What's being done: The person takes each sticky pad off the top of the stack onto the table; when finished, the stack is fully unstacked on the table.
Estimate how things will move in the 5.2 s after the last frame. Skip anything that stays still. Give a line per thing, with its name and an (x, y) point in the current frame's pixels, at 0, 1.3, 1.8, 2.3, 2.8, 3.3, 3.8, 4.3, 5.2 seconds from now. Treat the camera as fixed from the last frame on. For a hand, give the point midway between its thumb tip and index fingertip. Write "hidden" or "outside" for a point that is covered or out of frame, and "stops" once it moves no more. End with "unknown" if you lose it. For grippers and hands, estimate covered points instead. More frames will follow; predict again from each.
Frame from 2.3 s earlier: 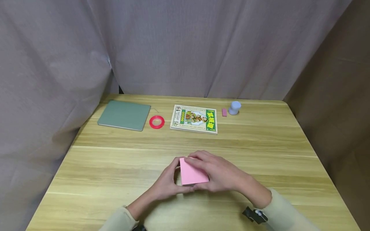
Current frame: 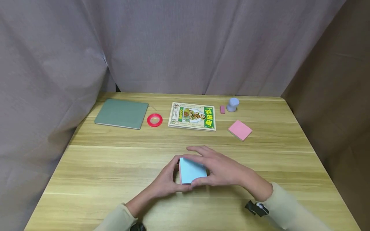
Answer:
blue sticky pad: (193, 170) (260, 125) (267, 132) stops
green sticky pad: hidden (193, 171) (193, 171) (193, 171) (193, 171) (193, 171) (193, 170) (215, 144) (222, 142)
right hand: (194, 168) (260, 123) (268, 130) (267, 130) (240, 127) (192, 172) (192, 173) (214, 147) (222, 145)

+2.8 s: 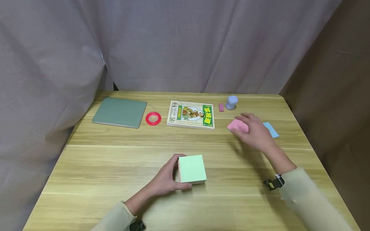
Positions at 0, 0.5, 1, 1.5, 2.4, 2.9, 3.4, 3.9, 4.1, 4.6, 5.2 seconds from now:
green sticky pad: (192, 169) (192, 169) (192, 169) (213, 142) (220, 140) stops
yellow sticky pad: hidden hidden hidden (192, 169) (192, 169) (192, 169) (192, 169) (192, 170) (194, 168) (236, 149) (255, 148)
right hand: (239, 125) (191, 170) (191, 172) (213, 146) (221, 143) (220, 141) (193, 166) (190, 174) (193, 173) (237, 150) (256, 148)

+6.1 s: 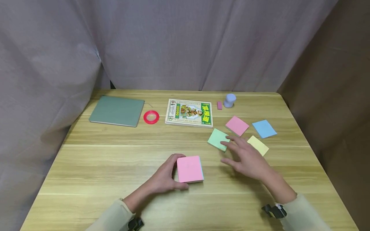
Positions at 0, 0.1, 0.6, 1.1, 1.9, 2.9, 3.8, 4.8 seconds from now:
pink sticky pad: (190, 169) (190, 169) (188, 169) (195, 157) (193, 138) stops
blue sticky pad: hidden hidden hidden (190, 171) (190, 171) (190, 171) (203, 165) (237, 161)
right hand: (227, 151) (215, 158) (190, 172) (197, 158) (195, 139) (194, 156) (206, 167) (239, 164)

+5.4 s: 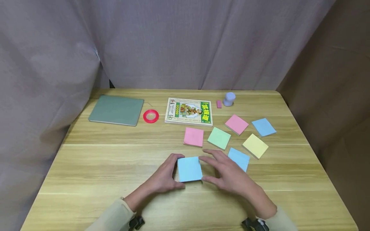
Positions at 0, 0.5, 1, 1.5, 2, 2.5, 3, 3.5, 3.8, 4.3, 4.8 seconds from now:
blue sticky pad: (190, 169) (189, 169) (205, 164) (211, 158) (210, 159) (213, 156) stops
yellow sticky pad: hidden hidden (189, 169) (189, 169) (189, 169) (189, 169) (194, 167) (236, 115) (247, 107) (245, 109) (246, 110)
right hand: (207, 168) (190, 173) (206, 167) (212, 162) (210, 161) (192, 173) (197, 172) (238, 118) (249, 110) (248, 111) (243, 109)

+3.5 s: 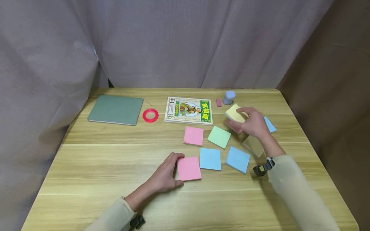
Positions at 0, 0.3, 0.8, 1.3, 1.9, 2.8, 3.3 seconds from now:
yellow sticky pad: (236, 114) (247, 106) (245, 107) stops
pink sticky pad: (189, 168) (189, 168) (189, 168) (189, 168) (192, 168) (200, 164) (276, 141)
right hand: (239, 117) (249, 109) (248, 109) (243, 108) (194, 171) (202, 168) (274, 140)

